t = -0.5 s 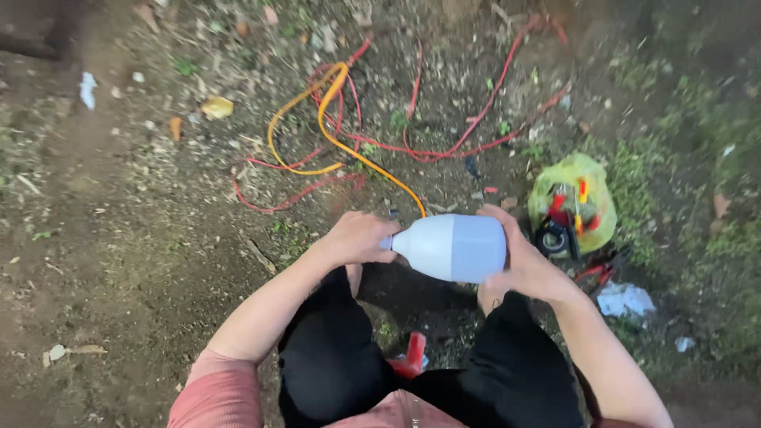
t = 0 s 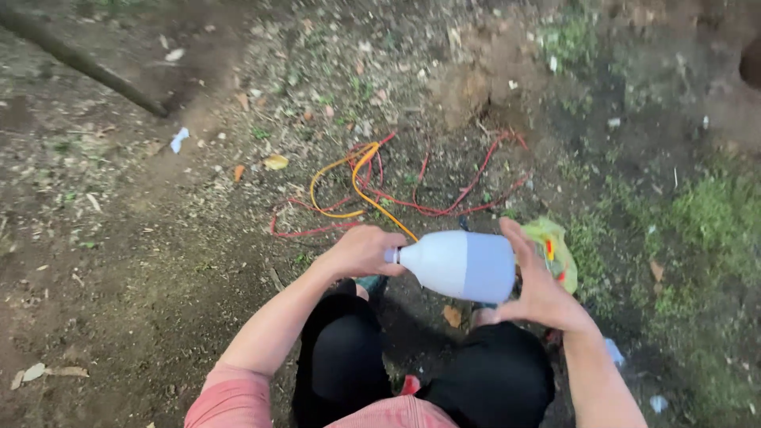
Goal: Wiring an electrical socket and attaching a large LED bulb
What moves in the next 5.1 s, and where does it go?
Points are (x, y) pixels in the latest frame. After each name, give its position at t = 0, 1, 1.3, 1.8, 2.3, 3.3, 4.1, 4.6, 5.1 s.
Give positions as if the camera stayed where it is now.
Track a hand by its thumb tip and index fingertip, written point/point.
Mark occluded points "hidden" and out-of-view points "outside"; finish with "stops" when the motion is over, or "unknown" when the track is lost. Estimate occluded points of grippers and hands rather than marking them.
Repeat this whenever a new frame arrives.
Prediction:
large white LED bulb: (459, 265) (463, 270) (461, 274) (475, 253) (475, 252) (475, 250) (479, 249) (478, 249) (477, 255)
white lamp socket with orange cord and plug: (390, 256) (392, 266) (388, 268) (395, 258) (401, 252) (399, 258) (404, 267) stops
left hand: (404, 272)/(399, 252) (411, 288)/(409, 263) (411, 293)/(409, 266) (409, 281)/(411, 259) (411, 273)/(412, 258) (411, 285)/(417, 258) (417, 292)/(417, 268) stops
right hand: (483, 328)/(501, 225) (493, 308)/(511, 227) (495, 315)/(496, 233) (515, 225)/(512, 195) unknown

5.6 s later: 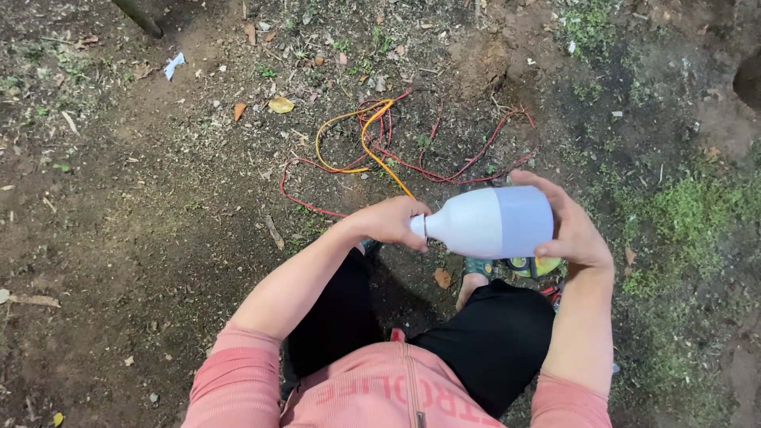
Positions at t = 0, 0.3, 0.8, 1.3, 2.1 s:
large white LED bulb: (492, 222) (492, 215) (491, 210) (488, 205) (536, 126)
white lamp socket with orange cord and plug: (417, 226) (420, 223) (420, 218) (415, 211) (462, 147)
left hand: (427, 250)/(427, 230) (425, 244)/(432, 220) (420, 231)/(427, 209) (419, 228)/(420, 206) (471, 166)/(473, 142)
right hand: (530, 257)/(524, 176) (544, 234)/(532, 164) (521, 224)/(530, 168) (508, 211)/(539, 168) (551, 163)/(551, 135)

